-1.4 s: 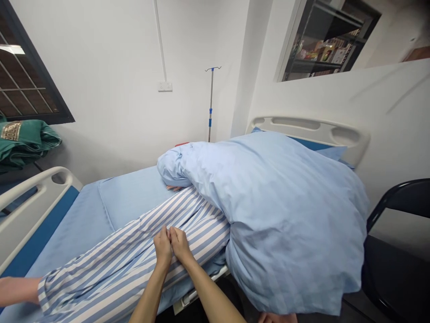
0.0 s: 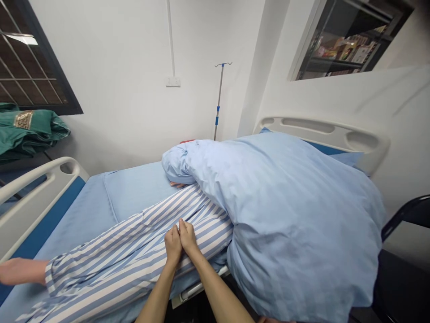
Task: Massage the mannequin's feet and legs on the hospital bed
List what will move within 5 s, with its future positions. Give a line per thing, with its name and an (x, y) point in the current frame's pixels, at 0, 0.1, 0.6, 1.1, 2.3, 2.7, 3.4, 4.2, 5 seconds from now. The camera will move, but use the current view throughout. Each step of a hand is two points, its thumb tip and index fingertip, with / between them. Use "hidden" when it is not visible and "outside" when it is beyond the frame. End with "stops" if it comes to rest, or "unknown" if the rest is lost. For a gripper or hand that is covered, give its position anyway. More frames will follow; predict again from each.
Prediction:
left hand: (176, 228)/(181, 238) (177, 228)/(183, 238) (177, 221)/(178, 232) (180, 226)/(185, 235) (186, 225)/(192, 233) (191, 216)/(195, 226) (193, 223)/(199, 230) (197, 218)/(204, 224) (201, 215)/(207, 224)
right hand: (181, 221)/(182, 234) (181, 220)/(183, 233) (184, 221)/(180, 233) (184, 218)/(184, 231) (189, 216)/(191, 228) (195, 217)/(193, 227) (196, 217)/(197, 228) (199, 213)/(201, 225) (205, 210)/(206, 222)

